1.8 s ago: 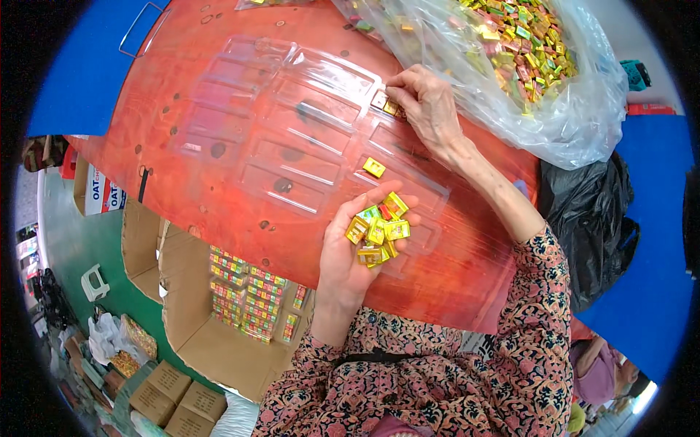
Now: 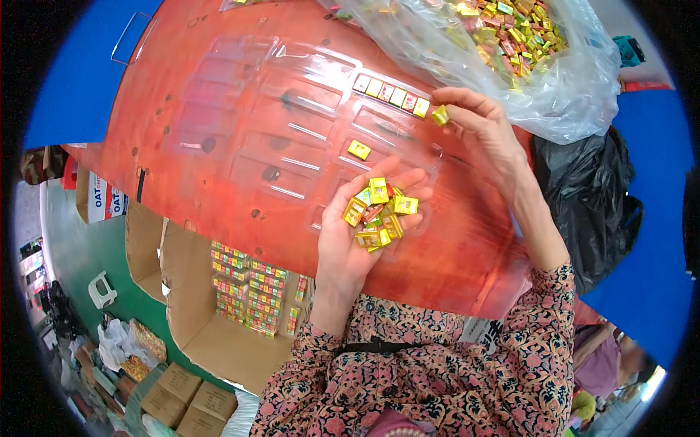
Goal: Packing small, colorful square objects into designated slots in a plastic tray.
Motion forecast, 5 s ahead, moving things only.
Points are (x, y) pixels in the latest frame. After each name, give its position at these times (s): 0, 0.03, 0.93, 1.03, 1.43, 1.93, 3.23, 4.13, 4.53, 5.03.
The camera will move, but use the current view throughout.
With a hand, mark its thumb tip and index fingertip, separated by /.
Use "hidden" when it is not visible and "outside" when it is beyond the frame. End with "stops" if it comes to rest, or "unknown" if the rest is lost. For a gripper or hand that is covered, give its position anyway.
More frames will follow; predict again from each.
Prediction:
handful of small wrapped candies: (377, 213) (376, 214) (371, 205) (375, 208) (375, 208) (361, 205) (326, 248) (306, 270) (301, 264) (300, 266)
red wrapped candy: hidden hidden (371, 205) (379, 195) (407, 153) (438, 108) (431, 115) stops
yellow wrapped candy: (440, 115) (442, 115) hidden hidden hidden (468, 112) (458, 151) (381, 187) hidden hidden
left hand: (356, 176)/(395, 159) (354, 177)/(394, 159) (357, 170)/(398, 147) (362, 174)/(401, 151) (347, 175)/(388, 155) (337, 170)/(371, 152) (297, 214)/(332, 204) (278, 249)/(307, 224) (271, 243)/(303, 219) (269, 243)/(303, 218)
right hand: (448, 108)/(437, 98) (448, 108)/(435, 98) (399, 213)/(386, 195) (401, 214)/(387, 197) (433, 170)/(427, 163) (445, 100)/(452, 100) (458, 152)/(449, 128) (386, 185)/(390, 176) (359, 183)/(365, 175) (362, 176)/(366, 169)

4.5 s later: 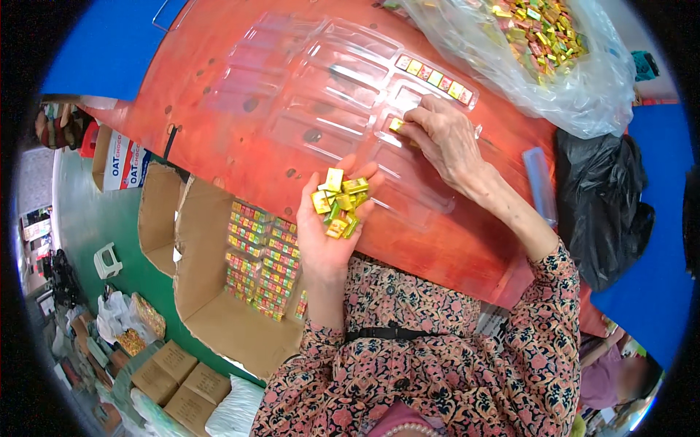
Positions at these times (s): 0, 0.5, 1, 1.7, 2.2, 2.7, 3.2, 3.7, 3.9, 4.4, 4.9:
handful of small wrapped candies: (340, 202) (340, 202) (342, 194) (340, 193) (337, 194) (339, 195) (345, 185) (371, 186) (375, 191) (371, 183) (351, 188)
red wrapped candy: hidden hidden hidden hidden hidden hidden (349, 166) (364, 157) (371, 153) (389, 142) (410, 131)
green wrapped candy: hidden hidden hidden hidden hidden hidden hidden (366, 170) (371, 172) (360, 164) (344, 168)
green wrapped candy: hidden hidden hidden hidden hidden hidden (335, 202) (364, 201) (369, 199) (359, 196) (345, 199)
left hand: (313, 176)/(349, 156) (311, 175)/(350, 152) (315, 169)/(352, 147) (316, 168)/(352, 146) (312, 170)/(347, 149) (313, 169)/(349, 150) (316, 163)/(349, 133) (346, 163)/(369, 146) (351, 161)/(374, 141) (342, 156)/(374, 129) (327, 162)/(352, 141)
right hand: (408, 128)/(413, 123) (409, 124)/(414, 118) (407, 126)/(405, 117) (409, 124)/(406, 115) (409, 115)/(413, 111) (399, 128)/(404, 126) (372, 180)/(375, 160) (385, 158)/(380, 140) (394, 164)/(390, 149) (402, 143)/(402, 131) (416, 121)/(418, 118)

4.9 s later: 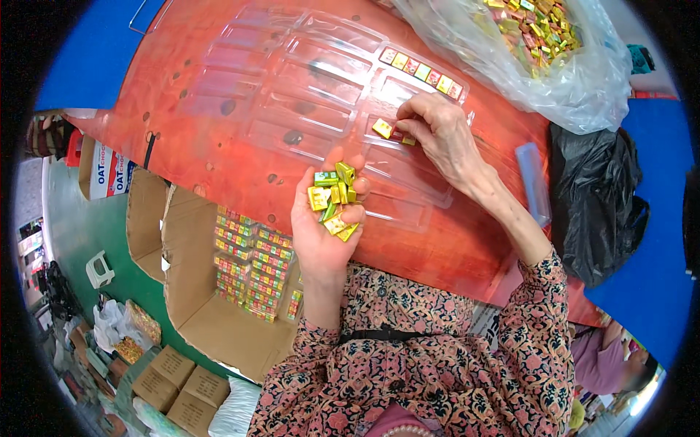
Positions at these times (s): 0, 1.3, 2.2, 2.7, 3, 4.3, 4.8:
handful of small wrapped candies: (335, 200) (341, 198) (343, 195) (343, 197) (334, 200) (338, 195) (352, 190)
yellow wrapped candy: (383, 128) (383, 128) (383, 128) (381, 137) (387, 148) (397, 137) (397, 137)
yellow wrapped candy: (409, 140) (427, 149) (426, 156) (423, 152) stops
red wrapped candy: (398, 133) (411, 148) stops
yellow wrapped candy: hidden hidden hidden hidden hidden (340, 215) (367, 212)
green wrapped candy: (326, 178) (333, 176) (336, 173) (336, 175) (328, 177) (327, 176) (342, 175)
green wrapped candy: (328, 212) (334, 210) (337, 207) (336, 210) (328, 212) (328, 211) (345, 209)
left hand: (308, 171)/(334, 147) (315, 169)/(344, 148) (317, 167)/(346, 146) (317, 167)/(349, 148) (309, 171)/(339, 151) (308, 170)/(340, 143) (319, 176)/(350, 150)
right hand: (405, 123)/(408, 119) (419, 150)/(424, 136) (436, 156)/(440, 148) (399, 141)/(390, 132) (397, 154)/(401, 135) (378, 238)/(381, 215) (374, 224)/(377, 197)

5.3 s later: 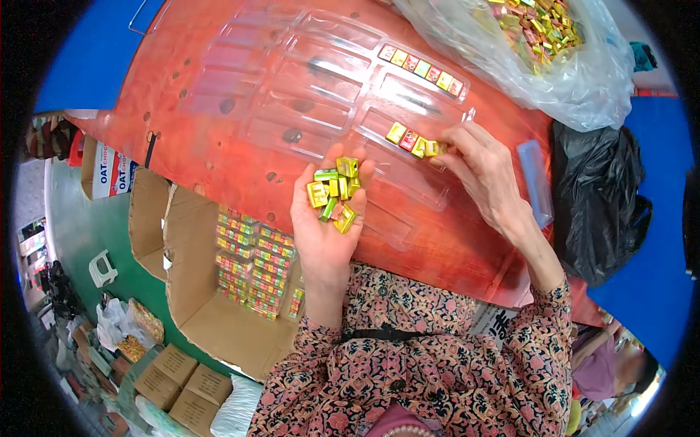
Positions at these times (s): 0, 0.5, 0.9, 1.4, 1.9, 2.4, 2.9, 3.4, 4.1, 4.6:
handful of small wrapped candies: (335, 192) (348, 192) (354, 199) (342, 195) (340, 191) (340, 177) (352, 185) (349, 184) (332, 178) (366, 172)
yellow wrapped candy: (433, 149) (405, 140) hidden hidden hidden hidden hidden hidden (460, 154) hidden
green wrapped candy: (326, 175) (345, 173) (348, 165) (382, 133) (380, 134) (382, 123) stops
green wrapped candy: (328, 209) (340, 207) (345, 212) (332, 211) (331, 209) (331, 212) (363, 210) (444, 147) (435, 145) (435, 145)
left hand: (305, 169)/(336, 144) (315, 168)/(349, 145) (318, 169)/(345, 152) (314, 168)/(353, 147) (310, 166)/(350, 142) (311, 164)/(352, 130) (320, 167)/(352, 133) (318, 165)/(350, 133) (300, 160)/(328, 127) (345, 143)/(363, 132)
right hand: (441, 157)/(443, 138) (383, 158)/(374, 150) (370, 170)/(366, 160) (396, 128)/(387, 120) (385, 130)/(379, 122) (356, 222)/(346, 210) (371, 210)/(376, 203) (452, 141)/(460, 147) (464, 133)/(449, 131) (554, 94)/(536, 93)

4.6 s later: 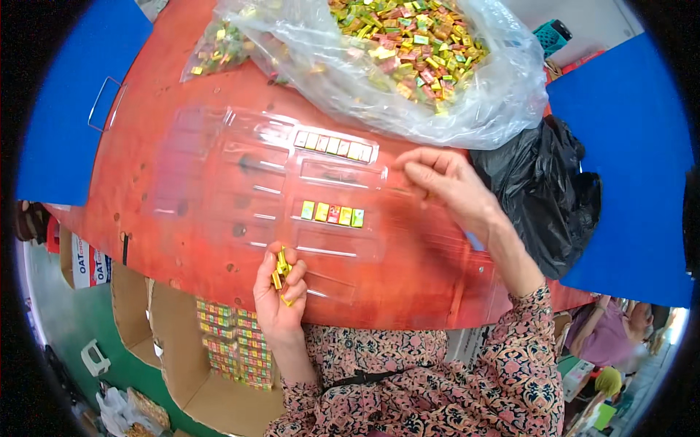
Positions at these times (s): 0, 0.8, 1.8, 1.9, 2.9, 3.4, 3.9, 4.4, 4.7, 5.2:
handful of small wrapped candies: (281, 271) (281, 239) (308, 217) (309, 217) (332, 223) (305, 234) (301, 230) (290, 249) (289, 252) (293, 292)
left hand: (262, 254)/(272, 243) (270, 219)/(273, 208) (297, 199)/(303, 189) (296, 199)/(302, 189) (321, 205)/(325, 199) (292, 215)/(298, 202) (286, 208)/(293, 196) (275, 225)/(279, 216) (277, 233)/(284, 224) (282, 275)/(283, 264)
right hand: (406, 165)/(394, 168) (484, 47)/(477, 44) (488, 52)/(484, 50) (490, 55)/(486, 54) (492, 20)/(490, 13) (475, 22)/(468, 18) outside outside outside (383, 193)/(380, 194)

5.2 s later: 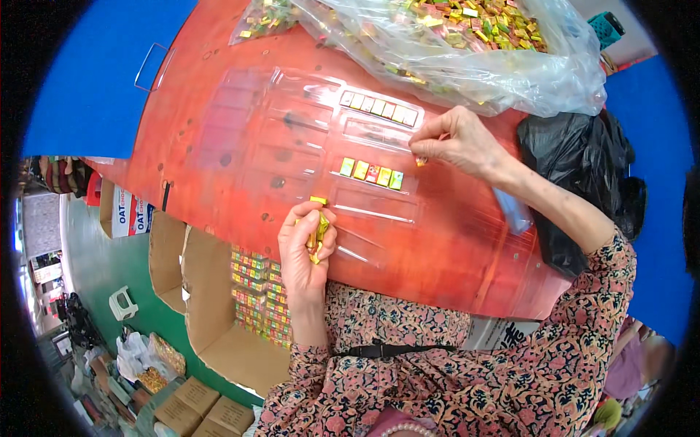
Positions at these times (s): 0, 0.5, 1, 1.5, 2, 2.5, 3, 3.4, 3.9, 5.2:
handful of small wrapped candies: (318, 232) (327, 201) (313, 215) (314, 212) (315, 210) (316, 210) (317, 209) (317, 207) (318, 207) (324, 171)
red wrapped candy: (421, 160) (405, 179) (391, 196) (389, 193) (389, 187) stops
yellow wrapped candy: hidden hidden hidden hidden hidden hidden hidden hidden (424, 191) (405, 193)
left hand: (311, 213)/(314, 204) (349, 196)/(347, 192) (373, 188)/(361, 181) (369, 184)/(357, 178) (372, 183)/(361, 176) (372, 184)/(363, 177) (373, 183)/(363, 176) (374, 181)/(364, 174) (373, 183)/(363, 176) (332, 170)/(325, 166)
right hand: (418, 148)/(416, 149) (396, 184)/(396, 181) (393, 184)/(392, 180) (387, 182)/(394, 181) (407, 180)/(415, 178) (420, 191)/(387, 175) (425, 200)/(415, 198) (428, 211)/(411, 196) (408, 181)/(410, 174) (407, 188)/(390, 171)

